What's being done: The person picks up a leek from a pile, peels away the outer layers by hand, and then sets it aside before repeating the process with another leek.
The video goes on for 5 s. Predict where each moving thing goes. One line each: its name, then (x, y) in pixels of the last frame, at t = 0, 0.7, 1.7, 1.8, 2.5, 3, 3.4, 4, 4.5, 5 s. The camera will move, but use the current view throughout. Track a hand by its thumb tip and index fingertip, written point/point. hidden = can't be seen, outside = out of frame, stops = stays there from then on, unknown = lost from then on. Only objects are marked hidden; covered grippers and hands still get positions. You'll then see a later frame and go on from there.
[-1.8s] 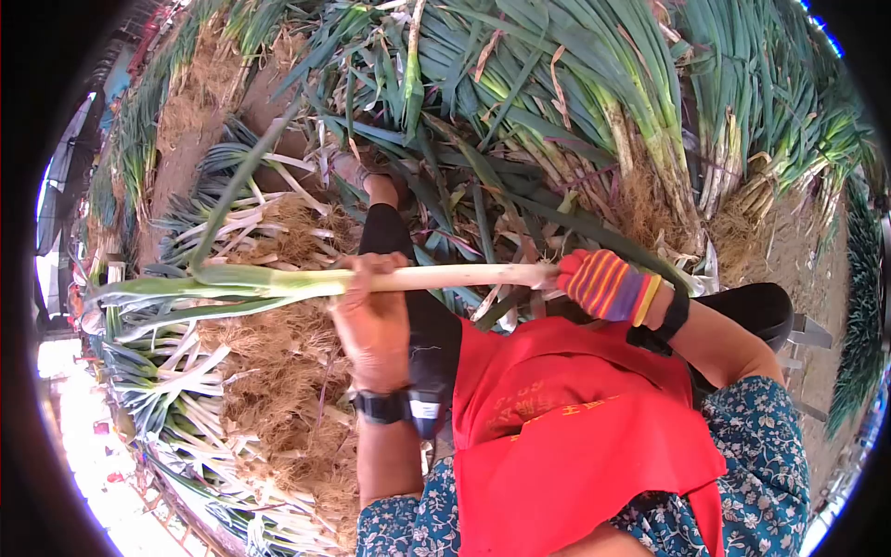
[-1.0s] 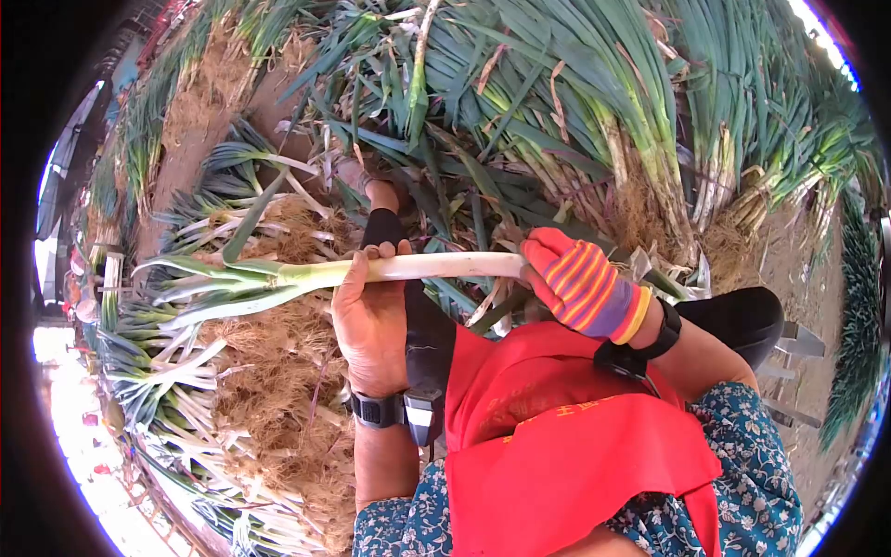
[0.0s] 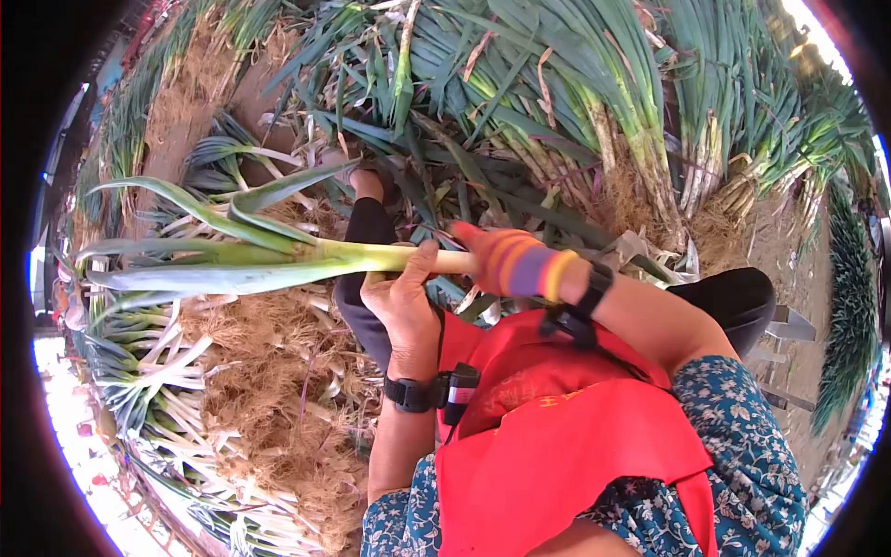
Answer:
leek with long white stalk: (369, 258) (252, 229) hidden hidden hidden hidden hidden hidden hidden hidden
leek with broad blue-green leaves: hidden hidden (612, 117) (603, 114) (479, 143) (401, 210) (330, 240) (412, 257) (378, 266) (378, 240)
left hand: (429, 245)/(422, 246) (357, 246)/(329, 235) (534, 227)/(536, 224) (557, 206)/(559, 204) (523, 171)/(509, 158) (409, 204)/(403, 198) (339, 240)/(331, 226) (435, 250)/(440, 236) (371, 262)/(372, 241) (394, 246)/(391, 196)
right hand: (474, 279)/(469, 249) (455, 314)/(436, 281) (637, 178)/(647, 173) (625, 180)/(632, 173) (525, 195)/(524, 157) (581, 280)/(578, 235) (631, 234)/(642, 204) (493, 274)/(487, 238) (618, 210)/(624, 200) (564, 261)/(561, 205)

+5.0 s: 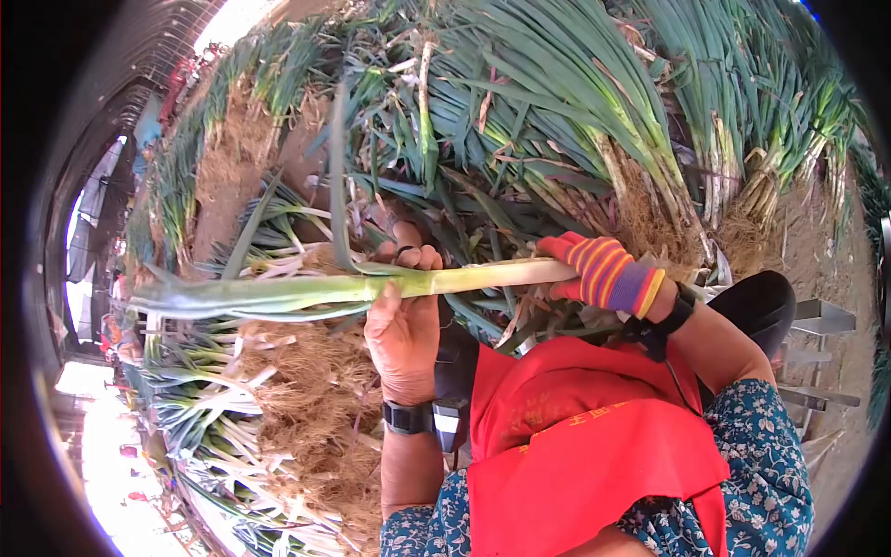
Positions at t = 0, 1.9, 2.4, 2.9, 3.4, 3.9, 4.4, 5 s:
leek with broad blue-green leaves: (390, 285) (399, 214) (385, 186) (375, 183) (380, 76) (373, 137) (391, 99) (319, 170)
left hand: (391, 289)/(392, 254) (315, 184)/(338, 195) (337, 165)/(367, 168) (365, 149)/(374, 165) (453, 182)/(453, 161) (421, 158)/(427, 171) (456, 181)/(460, 175) (394, 232)/(384, 221)
right hand: (555, 290)/(546, 242) (618, 252)/(614, 232) (607, 202)/(614, 171) (527, 282)/(532, 265) (531, 218)/(538, 194) (507, 277)/(512, 259) (526, 246)/(531, 215) (459, 289)/(455, 262)

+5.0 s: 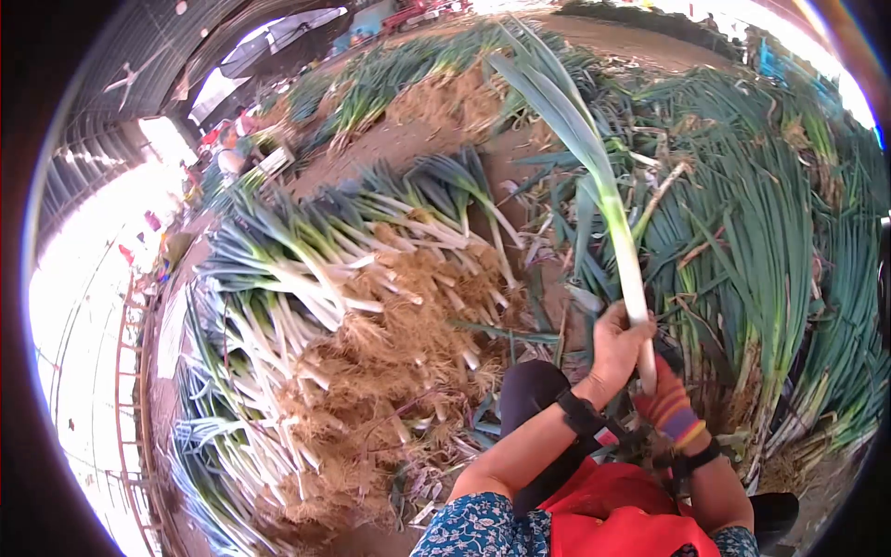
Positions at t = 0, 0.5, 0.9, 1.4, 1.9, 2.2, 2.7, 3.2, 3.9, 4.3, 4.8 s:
leek with broad blue-green leaves: (615, 223) (280, 208) hidden hidden hidden (379, 252) stops
leek with slender leaves and bushy roots: hidden hidden (774, 339) (750, 337) (726, 313) (696, 281) (656, 308) (657, 307) (654, 301) (661, 314) (635, 317)
left hand: (650, 324)/(647, 310) (324, 202)/(315, 193) (719, 317)/(716, 317) (739, 351)/(733, 353) (735, 318)/(730, 308) (697, 368)/(693, 369) (662, 298)/(660, 288) (665, 313)/(666, 310) (661, 300)/(655, 286) (663, 306)/(662, 302) (664, 310)/(663, 304)
right hand: (636, 390)/(644, 368) (664, 440)/(673, 422) (749, 395)/(757, 390) (736, 397)/(746, 391) (703, 398)/(721, 380) (710, 361)/(724, 344) (688, 396)/(698, 370) (662, 349)/(672, 330) (708, 394)/(723, 378) (693, 375)/(699, 370) (679, 472)/(681, 473)

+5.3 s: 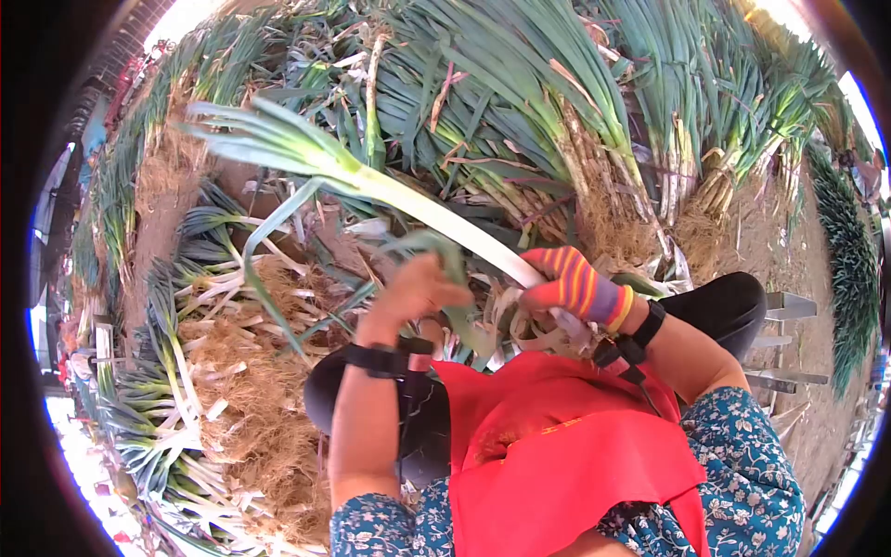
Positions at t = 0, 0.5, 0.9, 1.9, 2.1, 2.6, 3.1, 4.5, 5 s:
leek with slender leaves and bushy roots: (383, 188) (378, 224) (406, 228) (411, 246) (413, 250) (433, 243) (451, 239) (421, 259) (435, 261)
left hand: (454, 286)/(439, 264) (416, 225)/(418, 232) (446, 228)/(446, 236) (424, 235)/(423, 243) (426, 232)/(421, 242) (442, 228)/(437, 238) (445, 222)/(455, 224) (426, 238)/(430, 245) (442, 242)/(443, 249)
right hand: (522, 302)/(510, 280) (436, 297)/(427, 295) (519, 339)/(498, 324) (551, 362)/(522, 310) (520, 335)/(505, 302) (587, 404)/(564, 392) (534, 279)/(515, 281) (505, 342)/(508, 348) (542, 348)/(532, 328)

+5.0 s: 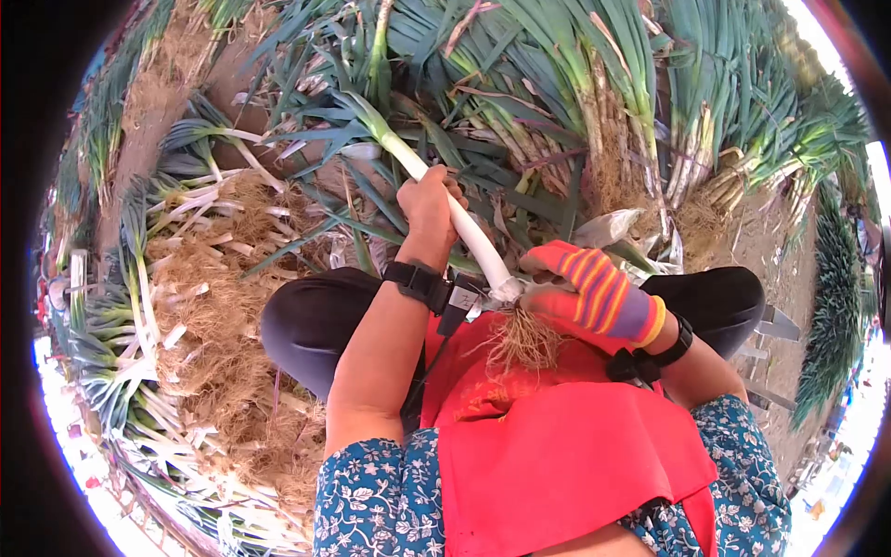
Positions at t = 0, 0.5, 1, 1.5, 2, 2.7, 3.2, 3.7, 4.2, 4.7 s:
leek with broad blue-green leaves: (145, 295) (145, 295) (145, 295) (145, 295) (145, 295) (145, 295) (145, 295) (129, 306) (204, 342) hidden
leek with slender leaves and bushy roots: (432, 184) (434, 191) (436, 184) (420, 184) (417, 172) hidden (123, 327) (122, 328) (184, 397) hidden
left hand: (441, 167)/(440, 175) (449, 175)/(442, 185) (444, 164)/(444, 170) (437, 169)/(436, 178) (465, 181)/(458, 186) (85, 400)/(83, 401) (146, 314)/(126, 330) (158, 359)/(162, 356) (268, 514)/(224, 473) outside
right hand: (542, 304)/(534, 279) (527, 304)/(535, 292) (562, 268)/(563, 261) (597, 244)/(606, 235) (514, 298)/(508, 277) (405, 320)/(383, 293) (455, 303)/(449, 279) (470, 279)/(465, 266) (158, 310)/(174, 319) (155, 509)/(129, 480)

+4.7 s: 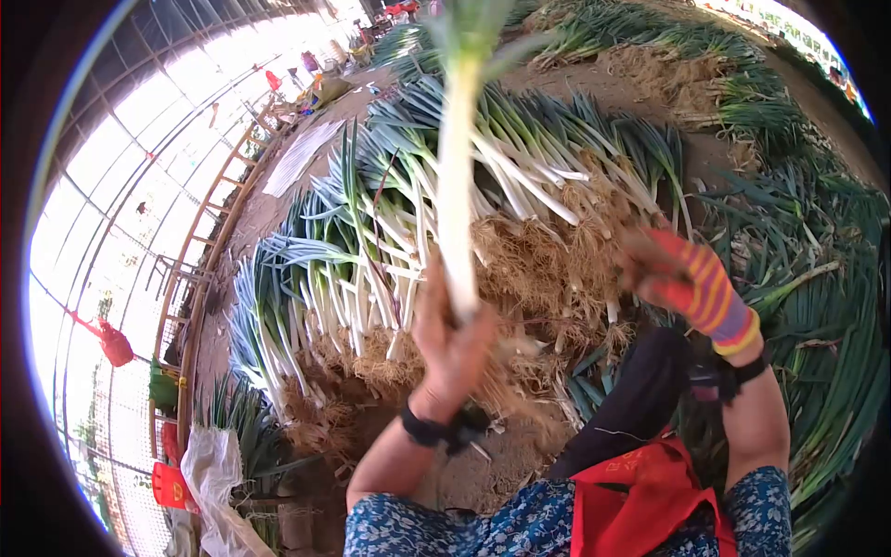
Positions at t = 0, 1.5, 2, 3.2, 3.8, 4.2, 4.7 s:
thick leafy leek: hidden (834, 417) (822, 379) (812, 336) (818, 349) (815, 346) (817, 326)
left hand: (477, 306)/(437, 252) (812, 419)/(809, 418) (816, 382)/(821, 373) (810, 347)/(813, 327) (822, 367)/(824, 351) (808, 379)/(817, 364) (769, 453)/(775, 449)
right hand: (654, 278)/(642, 233) (799, 448)/(795, 446) (782, 445)/(778, 433) (740, 502)/(759, 486) (761, 446)/(771, 438) (762, 448)/(771, 443) (783, 437)/(799, 421)

